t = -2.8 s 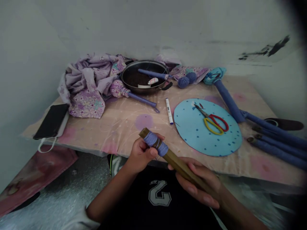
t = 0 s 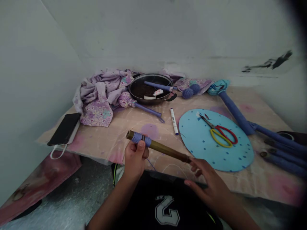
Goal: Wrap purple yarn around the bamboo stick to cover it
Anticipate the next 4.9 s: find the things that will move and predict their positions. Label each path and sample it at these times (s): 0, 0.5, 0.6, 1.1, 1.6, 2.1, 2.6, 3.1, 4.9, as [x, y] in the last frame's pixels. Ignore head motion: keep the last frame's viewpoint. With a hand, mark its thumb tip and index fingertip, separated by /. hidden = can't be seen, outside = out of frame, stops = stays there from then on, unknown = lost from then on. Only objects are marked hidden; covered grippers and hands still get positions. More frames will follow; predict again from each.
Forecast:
bamboo stick partly wrapped in purple yarn: [163, 149] [168, 150] [167, 150] [168, 148] [168, 148] [170, 149] [172, 151] [169, 150] [172, 151]
left hand: [144, 142]/[146, 140] [141, 140]/[144, 141] [142, 143]/[145, 139] [143, 145]/[143, 139] [140, 145]/[141, 137] [140, 149]/[141, 140] [142, 151]/[142, 142] [141, 147]/[142, 140] [140, 151]/[139, 141]
right hand: [189, 178]/[189, 160] [198, 163]/[194, 157] [201, 160]/[194, 161] [202, 152]/[201, 161] [203, 151]/[200, 158] [205, 148]/[201, 157] [207, 147]/[202, 157] [206, 150]/[200, 160] [211, 151]/[206, 160]

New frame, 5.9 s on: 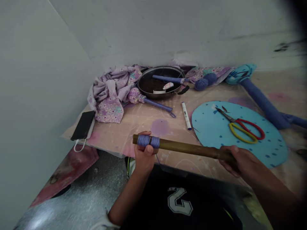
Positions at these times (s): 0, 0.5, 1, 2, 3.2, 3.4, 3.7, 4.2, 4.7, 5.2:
bamboo stick partly wrapped in purple yarn: [182, 148] [183, 147] [183, 144] [183, 143] [183, 143] [183, 141] [185, 141] [185, 141] [185, 144] [186, 143]
left hand: [151, 148]/[150, 136] [152, 148]/[151, 138] [152, 147]/[151, 137] [154, 148]/[153, 138] [151, 145]/[155, 135] [151, 144]/[156, 137] [150, 144]/[156, 137] [154, 145]/[157, 137] [156, 148]/[156, 138] [157, 146]/[156, 143]
right hand: [227, 147]/[220, 160] [227, 146]/[219, 153] [227, 148]/[219, 142] [225, 148]/[219, 139] [228, 142]/[225, 151] [226, 142]/[222, 145] [229, 144]/[224, 141] [226, 147]/[225, 134] [226, 145]/[220, 140] [229, 145]/[223, 136]

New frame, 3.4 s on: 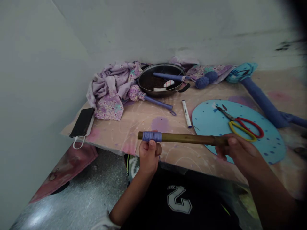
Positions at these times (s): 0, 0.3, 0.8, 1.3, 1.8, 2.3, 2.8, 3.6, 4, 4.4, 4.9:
bamboo stick partly wrapped in purple yarn: [184, 138] [186, 138] [186, 138] [186, 141] [187, 140] [186, 139] [186, 140] [191, 142] [191, 143] [184, 156] [198, 180]
left hand: [152, 141]/[157, 134] [151, 141]/[157, 134] [155, 142]/[158, 134] [157, 144]/[157, 135] [158, 143]/[156, 140] [157, 141]/[154, 147] [156, 144]/[157, 135] [158, 147]/[156, 138] [159, 149]/[157, 137] [166, 156]/[164, 143] [174, 156]/[178, 148]
right hand: [227, 140]/[223, 142] [230, 141]/[225, 139] [227, 144]/[226, 132] [227, 142]/[221, 138] [229, 142]/[224, 133] [227, 141]/[220, 139] [230, 139]/[222, 138] [236, 142]/[230, 142] unknown

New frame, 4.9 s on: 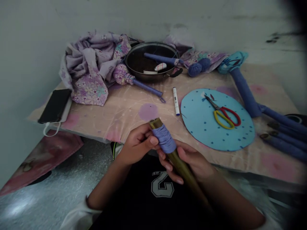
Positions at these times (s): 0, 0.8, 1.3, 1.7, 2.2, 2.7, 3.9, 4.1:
bamboo stick partly wrapped in purple yarn: [179, 164] [181, 161] [183, 164] [184, 165] [186, 170] [179, 162] [177, 160] [177, 160]
left hand: [157, 141]/[163, 134] [162, 139]/[159, 144] [164, 139]/[157, 144] [165, 139]/[156, 142] [162, 147]/[169, 135] [159, 141]/[160, 135] [160, 135]/[164, 129] [161, 136]/[164, 129]
right hand: [179, 149]/[164, 150] [172, 146]/[169, 139] [181, 151]/[171, 140] [183, 144]/[171, 145] [174, 146]/[168, 170] [177, 152]/[172, 149] [178, 142]/[169, 147] [178, 142]/[170, 146]

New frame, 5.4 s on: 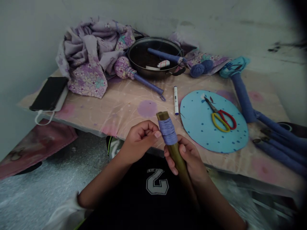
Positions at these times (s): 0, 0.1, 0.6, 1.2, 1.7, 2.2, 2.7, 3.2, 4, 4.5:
bamboo stick partly wrapped in purple yarn: [177, 158] [177, 159] [175, 160] [173, 157] [171, 155] [173, 158] [175, 155] [173, 154] [174, 154] [175, 155]
left hand: [163, 132]/[157, 136] [163, 132]/[156, 136] [163, 135]/[165, 132] [160, 133]/[161, 131] [159, 130]/[160, 129] [159, 131]/[162, 131] [162, 133]/[165, 130] [161, 130]/[163, 130] [162, 129]/[165, 127] [160, 129]/[162, 129]
right hand: [180, 144]/[172, 144] [181, 143]/[171, 146] [180, 144]/[166, 143] [173, 148]/[167, 141] [170, 144]/[165, 138] [171, 141]/[161, 142] [176, 138]/[163, 145] [169, 146]/[167, 140] [174, 141]/[167, 139] [178, 141]/[170, 143]

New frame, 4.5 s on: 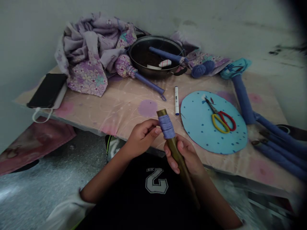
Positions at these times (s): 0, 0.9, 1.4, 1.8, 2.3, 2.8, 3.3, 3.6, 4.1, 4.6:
bamboo stick partly wrapped in purple yarn: [176, 156] [178, 157] [176, 158] [176, 159] [179, 160] [174, 160] [174, 161] [175, 159] [179, 158] [168, 131]
left hand: [161, 129]/[163, 129] [166, 133]/[158, 134] [167, 137]/[166, 131] [163, 137]/[166, 133] [163, 132]/[163, 134] [160, 132]/[160, 130] [159, 133]/[162, 130] [161, 132]/[162, 130] [162, 130]/[163, 129] [140, 122]/[137, 126]
right hand: [179, 141]/[170, 144] [181, 143]/[171, 146] [181, 160]/[170, 141] [182, 150]/[167, 149] [177, 143]/[164, 148] [172, 148]/[167, 147] [174, 144]/[159, 146] [170, 141]/[158, 149] [177, 143]/[165, 148] [186, 148]/[188, 133]

